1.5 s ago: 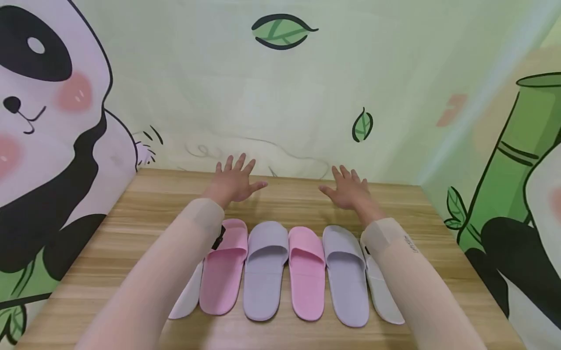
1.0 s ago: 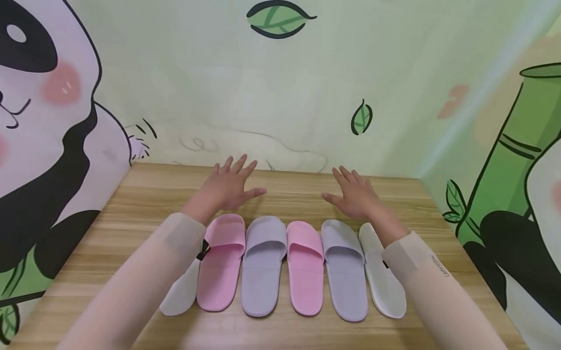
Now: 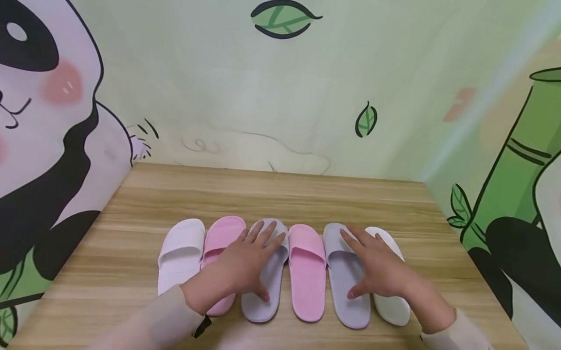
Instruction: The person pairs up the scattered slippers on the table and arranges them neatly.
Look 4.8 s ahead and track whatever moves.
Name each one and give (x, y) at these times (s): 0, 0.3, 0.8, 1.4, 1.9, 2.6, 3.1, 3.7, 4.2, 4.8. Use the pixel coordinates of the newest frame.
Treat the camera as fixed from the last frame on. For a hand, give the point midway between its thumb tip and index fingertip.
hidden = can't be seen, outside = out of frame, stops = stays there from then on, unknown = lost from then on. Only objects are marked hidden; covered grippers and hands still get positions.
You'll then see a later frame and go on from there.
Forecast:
gray slipper: (264, 269) (264, 269) (265, 270) (266, 269) (266, 262) (265, 252) (268, 242) (269, 231) (271, 225) (272, 220)
gray slipper: (347, 274) (347, 274) (347, 274) (347, 274) (347, 269) (345, 258) (344, 249) (342, 240) (340, 234) (338, 226)
left hand: (275, 258) (273, 269) stops
right hand: (337, 255) (333, 269) (333, 271) (334, 277) (334, 271) (333, 260) (330, 251) (328, 242) (326, 234) (324, 227)

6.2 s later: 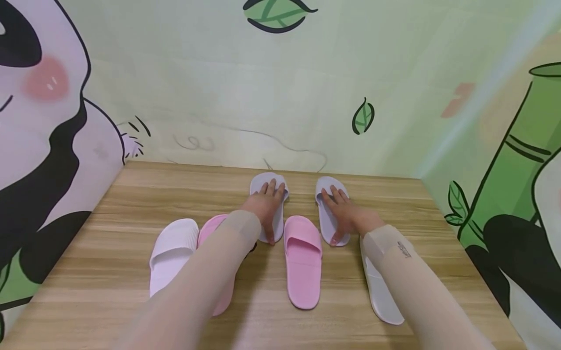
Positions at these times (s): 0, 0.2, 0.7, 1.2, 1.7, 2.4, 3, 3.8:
gray slipper: (333, 211) (332, 209) (331, 205) (331, 204) (329, 204) (325, 203) (324, 203) (322, 208)

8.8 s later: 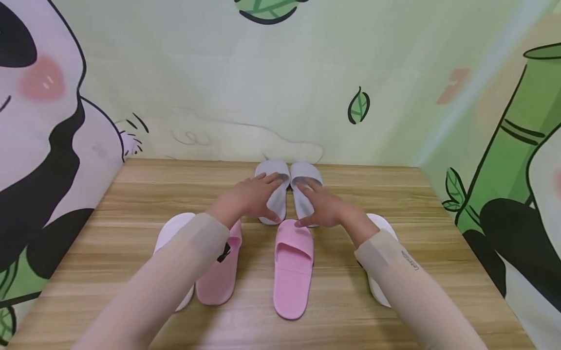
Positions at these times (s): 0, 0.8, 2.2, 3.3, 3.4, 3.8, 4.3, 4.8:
pink slipper: (218, 257) (218, 257) (219, 257) (216, 274) (215, 275) (212, 279) stops
pink slipper: (293, 268) (293, 268) (291, 268) (290, 275) (289, 276) (284, 280) (274, 281) (263, 281)
left hand: (279, 197) (250, 221) (232, 247) (227, 264) (227, 265) (226, 268) stops
right hand: (292, 200) (284, 228) (280, 252) (278, 259) (277, 260) (273, 264) (263, 267) (252, 266)

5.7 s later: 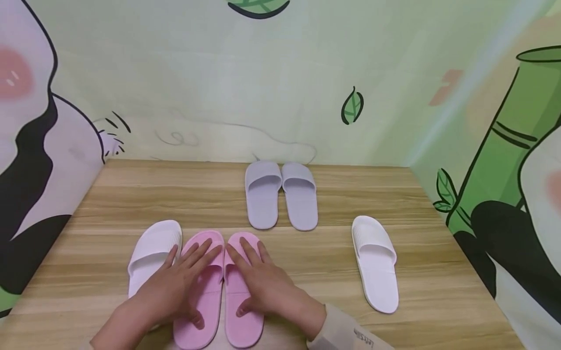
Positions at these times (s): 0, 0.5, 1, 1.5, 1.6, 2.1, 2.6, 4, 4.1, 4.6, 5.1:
pink slipper: (197, 284) (196, 283) (192, 274) (190, 267) (189, 266) (188, 256) (186, 246) (187, 227) (188, 226) (188, 220) (188, 215)
pink slipper: (245, 289) (240, 283) (235, 275) (231, 268) (231, 266) (228, 256) hidden (225, 227) (225, 226) (225, 221) (224, 215)
right hand: (233, 270) (229, 264) (224, 257) (222, 250) (221, 248) (219, 240) unknown

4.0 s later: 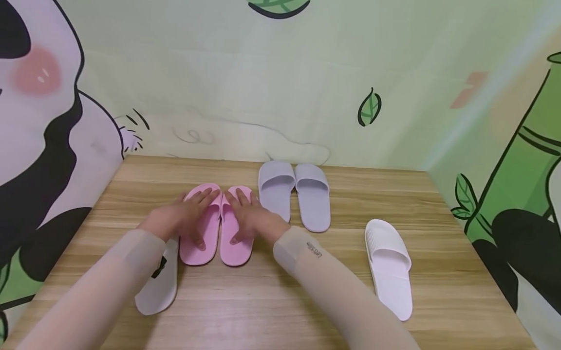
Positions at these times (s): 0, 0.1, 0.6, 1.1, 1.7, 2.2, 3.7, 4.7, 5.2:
pink slipper: (201, 224) (201, 223) (202, 217) (202, 212) (203, 205) (204, 200) (205, 193) stops
pink slipper: (238, 226) (237, 224) (238, 219) (237, 214) (237, 207) (237, 202) (238, 196) stops
right hand: (230, 212) (230, 211) (230, 206) (230, 202) (230, 197) (230, 192) stops

